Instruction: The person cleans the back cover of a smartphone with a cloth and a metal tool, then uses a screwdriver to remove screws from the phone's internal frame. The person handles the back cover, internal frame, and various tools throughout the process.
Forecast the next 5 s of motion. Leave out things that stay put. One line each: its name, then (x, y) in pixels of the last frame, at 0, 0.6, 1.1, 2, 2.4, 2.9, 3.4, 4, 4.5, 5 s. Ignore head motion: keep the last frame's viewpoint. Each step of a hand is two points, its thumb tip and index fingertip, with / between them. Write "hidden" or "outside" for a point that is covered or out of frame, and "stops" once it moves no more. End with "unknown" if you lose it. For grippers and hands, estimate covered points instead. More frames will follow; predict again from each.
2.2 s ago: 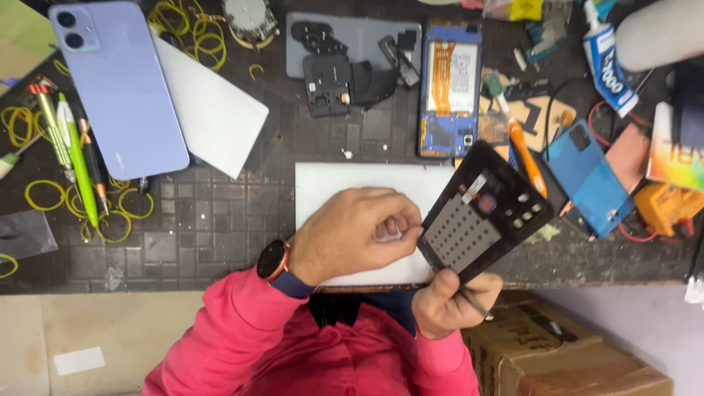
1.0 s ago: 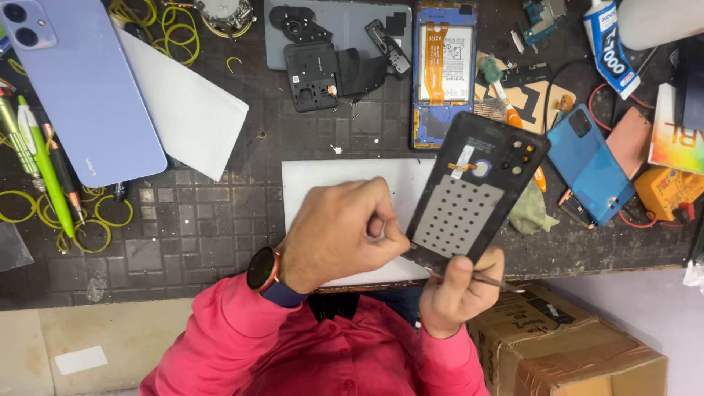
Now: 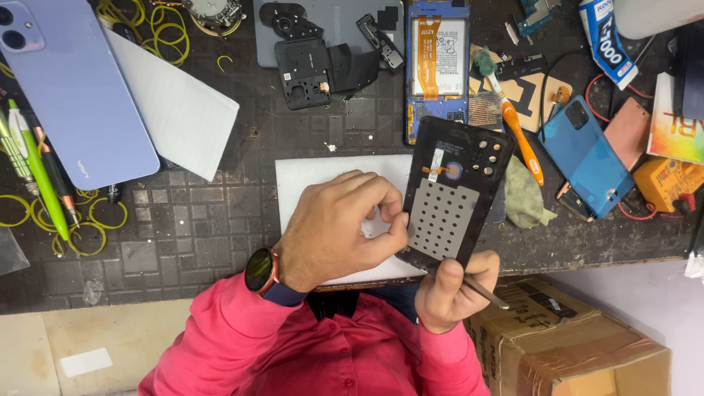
black phone back cover: (455, 196) (449, 193) (468, 201) (436, 221) (446, 206) (445, 207) (429, 209) (474, 203) (444, 211) (439, 219)
metal tweezers: (482, 290) (478, 282) (474, 307) (414, 323) (442, 307) (447, 308) (457, 307) (490, 310) (442, 322) (435, 329)
left hand: (403, 220)/(386, 214) (384, 190)/(378, 187) (406, 220)/(394, 208) (390, 221)/(370, 216) (391, 216)/(372, 209) (378, 192)/(359, 189) (271, 147)/(262, 156) (406, 215)/(389, 204) (399, 212)/(393, 206) (388, 203)/(383, 192)
right hand: (455, 266)/(459, 271) (454, 250)/(455, 269) (453, 272)/(456, 274) (406, 278)/(424, 286) (427, 266)/(437, 273) (431, 268)/(437, 273) (435, 270)/(444, 278) (460, 274)/(463, 275) (424, 279)/(438, 280) (423, 280)/(438, 281)

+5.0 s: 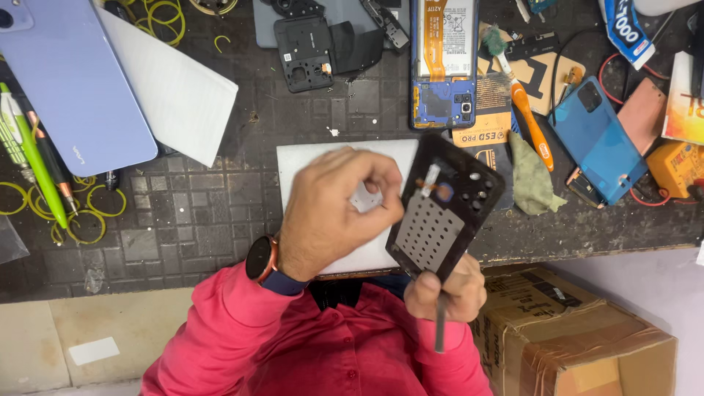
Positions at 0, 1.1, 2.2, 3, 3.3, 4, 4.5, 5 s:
black phone back cover: (444, 209) (438, 205) (416, 198) (491, 190) (464, 193) (438, 203) (433, 196) (438, 188)
metal tweezers: (440, 321) (429, 320) (400, 318) (499, 307) (476, 310) (421, 319) (410, 310) (435, 305)
left hand: (392, 192)/(386, 181) (398, 195)/(393, 184) (393, 197)/(371, 191) (407, 207)/(375, 209) (412, 198)/(399, 190) (398, 200)/(389, 190) (395, 194)/(387, 186) (396, 193)/(387, 185)
right hand: (428, 271)/(443, 273) (417, 271)/(440, 274) (409, 251)/(424, 277) (476, 264)/(473, 265) (451, 264)/(456, 263) (414, 268)/(433, 270) (409, 258)/(431, 272) (426, 253)/(440, 262)

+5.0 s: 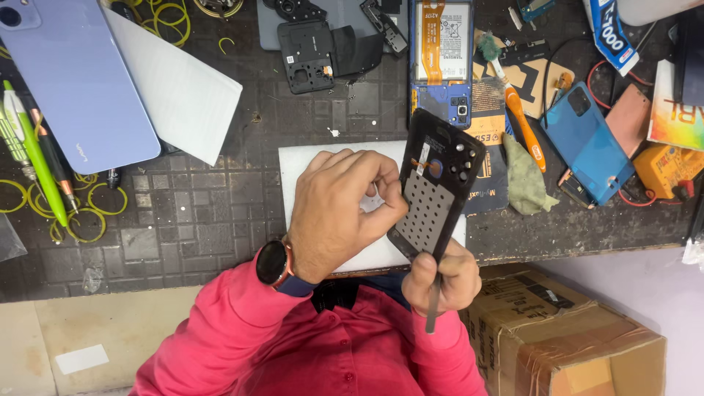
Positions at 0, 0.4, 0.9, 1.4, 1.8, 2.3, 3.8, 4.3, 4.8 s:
black phone back cover: (436, 189) (452, 198) (475, 193) (457, 213) (442, 203) (467, 189) (414, 231) (451, 240) (445, 249)
metal tweezers: (433, 304) (470, 313) (497, 308) (423, 326) (419, 321) (451, 307) (520, 300) (490, 330) (526, 301)
left hand: (396, 193)/(388, 185) (369, 165)/(362, 157) (411, 194)/(383, 202) (406, 215)/(405, 206) (399, 213)/(383, 207) (399, 195)/(383, 189) (372, 175)/(386, 141) (372, 188)/(378, 174) (420, 234)/(412, 227)
right hand: (425, 253)/(438, 261) (452, 262)/(454, 269) (474, 262)/(471, 265) (423, 268)/(427, 265) (416, 266)/(434, 273) (442, 257)/(446, 264) (494, 279)/(479, 270) (476, 275)/(503, 247) (507, 257)/(481, 230)

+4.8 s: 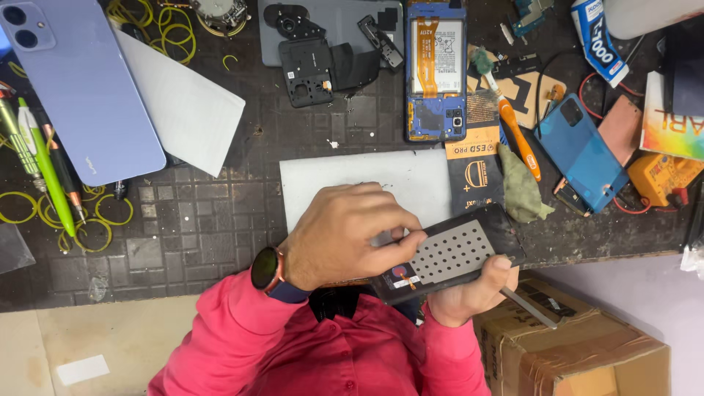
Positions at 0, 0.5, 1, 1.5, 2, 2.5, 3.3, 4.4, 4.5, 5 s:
black phone back cover: (442, 255) (451, 248) (571, 169) (609, 116) stops
metal tweezers: (525, 306) (543, 302) (667, 231) (655, 187) (622, 164) stops
opened blue phone with exposed battery: (436, 72) (436, 72) (436, 72) (436, 72) (436, 72) (440, 60) (488, 48) (382, 266) (394, 254) (385, 226)
white foam work pad: (368, 216) (368, 216) (375, 235) (379, 233) (379, 233) (379, 233) (379, 233) (407, 233) (419, 225) (412, 225)
left hand: (418, 240)/(409, 234) (393, 220)/(386, 219) (386, 210)/(367, 213) (400, 211)/(375, 216) (405, 210)/(381, 215) (405, 214)/(380, 219) (402, 211)/(375, 218) (373, 185)/(358, 194) (363, 180)/(356, 188) (303, 238)/(334, 193)
right hand: (505, 262)/(478, 236) (513, 257)/(492, 229) (624, 202)/(599, 205) (603, 195)/(640, 192) (523, 159)/(571, 144) (396, 117)/(470, 83) (443, 101)/(498, 73) (373, 306)/(373, 274) (382, 294)/(381, 268) (374, 284)/(364, 248)

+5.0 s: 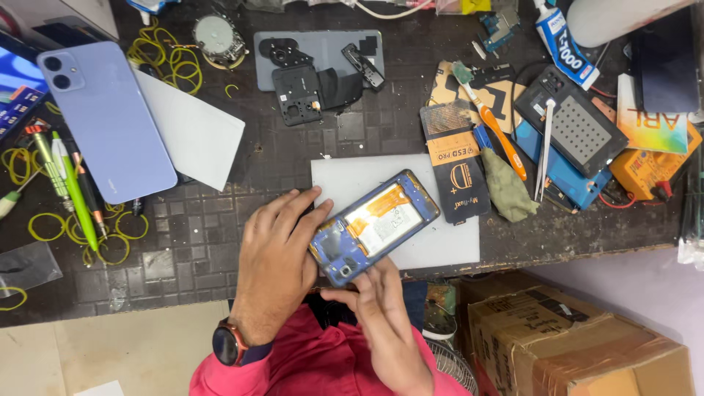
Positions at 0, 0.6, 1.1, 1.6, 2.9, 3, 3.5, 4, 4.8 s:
red precision screwdriver: hidden hidden hidden hidden hidden hidden (438, 19) (494, 27) (414, 215)
left hand: (302, 245)/(326, 202) (308, 244)/(326, 207) (310, 229)/(306, 211) (310, 235)/(306, 236) (308, 239)/(303, 237) (309, 238)/(302, 237) (309, 240)/(302, 239) (349, 276)/(304, 204) (348, 270)/(312, 198)
right hand: (368, 284)/(359, 253) (388, 257)/(369, 181) (400, 248)/(425, 177) (425, 246)/(462, 216) (465, 40)/(453, 4) (466, 33)/(461, 4) (453, 30)/(460, 16) (519, 41)/(529, 34) (395, 222)/(448, 184)

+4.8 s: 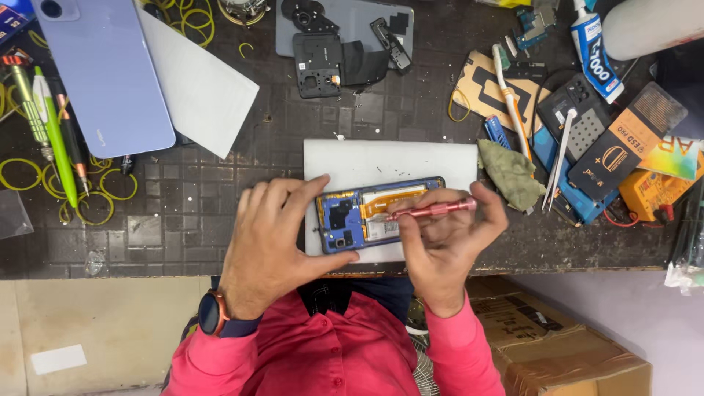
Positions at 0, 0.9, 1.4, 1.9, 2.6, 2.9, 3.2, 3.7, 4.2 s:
red precision screwdriver: (429, 210) hidden hidden (386, 230) (388, 226) (387, 232) (388, 220) stops
right hand: (406, 214)/(472, 184) (365, 242)/(371, 239) (377, 237)/(370, 235) (372, 230)/(394, 228) (366, 231)/(411, 226) (372, 233)/(402, 231) (375, 222)/(413, 210) (377, 228)/(414, 220) (372, 226)/(411, 218)

